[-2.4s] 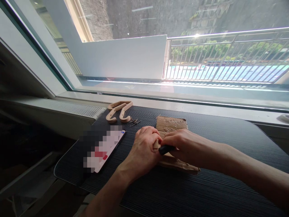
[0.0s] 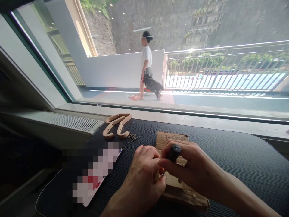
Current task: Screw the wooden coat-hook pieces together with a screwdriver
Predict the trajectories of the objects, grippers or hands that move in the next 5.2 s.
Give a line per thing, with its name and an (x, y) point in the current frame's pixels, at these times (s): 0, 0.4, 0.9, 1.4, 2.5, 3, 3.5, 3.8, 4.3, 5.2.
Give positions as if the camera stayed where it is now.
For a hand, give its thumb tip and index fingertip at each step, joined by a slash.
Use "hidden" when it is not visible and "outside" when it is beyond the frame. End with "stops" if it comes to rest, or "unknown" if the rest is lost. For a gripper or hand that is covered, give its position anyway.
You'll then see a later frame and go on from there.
left hand: (159, 173)/(167, 172) (161, 174)/(165, 174) (161, 175)/(167, 176) (164, 183)/(168, 174) (159, 179)/(161, 177) (160, 180)/(166, 177) (156, 182)/(165, 170) (157, 184)/(164, 163) (164, 177)/(169, 176) (162, 180)/(168, 182)
right hand: (162, 161)/(164, 164) (162, 160)/(167, 165) (164, 159)/(169, 165) (166, 158)/(170, 163) (163, 162)/(167, 166) (163, 162)/(166, 166) (162, 161)/(166, 166) (161, 161)/(165, 167) (164, 162)/(167, 165) (164, 164)/(167, 168)

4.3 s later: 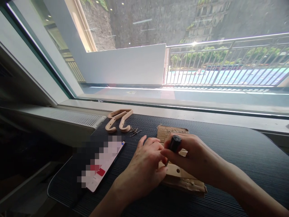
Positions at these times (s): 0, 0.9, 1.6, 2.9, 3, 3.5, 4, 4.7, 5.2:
black-handled screwdriver: (174, 144) (173, 146) (171, 142) (173, 151) (174, 148) stops
wooden coat hook: (171, 170) (171, 169) (171, 163) (168, 171) (169, 170) (168, 169) stops
left hand: (164, 166)/(169, 165) (163, 168)/(169, 170) (164, 168)/(164, 165) (162, 168)/(169, 165) (163, 168)/(169, 167) (152, 157)/(158, 147) (159, 94)/(160, 95) (157, 181)/(165, 159) (150, 179)/(159, 147)
right hand: (165, 151)/(167, 155) (165, 154)/(168, 158) (162, 153)/(168, 155) (164, 157)/(163, 155) (165, 156)/(161, 148) (166, 154)/(168, 154) (165, 156)/(167, 156) (165, 155)/(168, 155) (166, 153)/(170, 156)

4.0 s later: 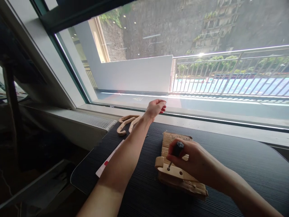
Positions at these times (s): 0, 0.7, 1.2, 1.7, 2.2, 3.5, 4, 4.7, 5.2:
black-handled screwdriver: (177, 150) (178, 151) (179, 151) (180, 151) (180, 150) (179, 153) (174, 152) (172, 153) (170, 154)
smartphone with lit screen: (107, 163) (107, 163) (107, 163) (119, 155) (107, 155) stops
left hand: (165, 104)/(166, 105) (162, 179)/(169, 161) (156, 177)/(165, 150) (121, 162)/(122, 144) (134, 166)/(136, 143) (167, 170)/(172, 169) (167, 169)/(171, 169) (167, 170)/(167, 168) (166, 168)/(167, 168)
right hand: (169, 157)/(171, 157) (170, 155)/(172, 157) (171, 155)/(173, 158) (170, 156)/(173, 157) (171, 157)/(173, 157) (170, 159)/(172, 158) (171, 164)/(170, 161) (174, 158)/(171, 161) (173, 160)/(169, 162)

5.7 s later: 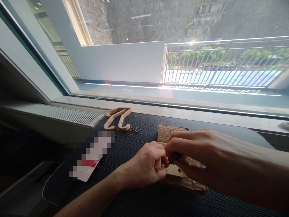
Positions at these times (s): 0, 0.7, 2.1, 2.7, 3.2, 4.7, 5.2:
black-handled screwdriver: (174, 157) (172, 162) (174, 154) (179, 172) (176, 160) hidden hidden
wooden coat hook: (171, 169) (173, 171) (173, 171) (175, 175) (172, 170) stops
left hand: (164, 168)/(166, 167) (166, 169)/(168, 169) (166, 171)/(168, 169) (166, 179)/(172, 172) (169, 176)/(169, 168) (167, 168)/(165, 168) (166, 167)/(164, 169)
right hand: (177, 166)/(174, 166) (177, 160)/(178, 163) (181, 159)/(175, 164) (187, 172)/(184, 184) (185, 160)/(181, 168) (179, 160)/(175, 167) (183, 161)/(179, 166)

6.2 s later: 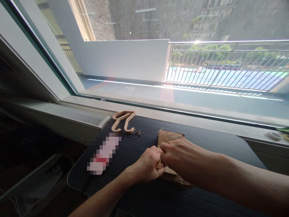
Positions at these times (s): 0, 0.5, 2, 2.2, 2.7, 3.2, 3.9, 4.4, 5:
right hand: (173, 164)/(172, 169) (171, 163)/(171, 167) (176, 162)/(176, 167) (177, 165)/(173, 168) (177, 167)/(173, 169) (178, 165)/(174, 167) (175, 160)/(177, 166) (174, 158)/(173, 163) (173, 165)/(173, 169)

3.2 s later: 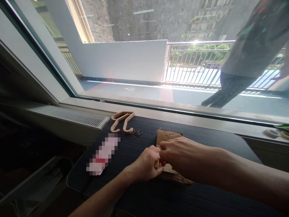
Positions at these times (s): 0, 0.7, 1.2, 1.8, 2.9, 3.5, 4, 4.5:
right hand: (175, 163)/(171, 165) (173, 158)/(174, 164) (171, 156)/(170, 161) (170, 163)/(171, 168) (170, 162)/(170, 168) (171, 161)/(171, 167) (173, 165)/(172, 169) (172, 159)/(172, 164)

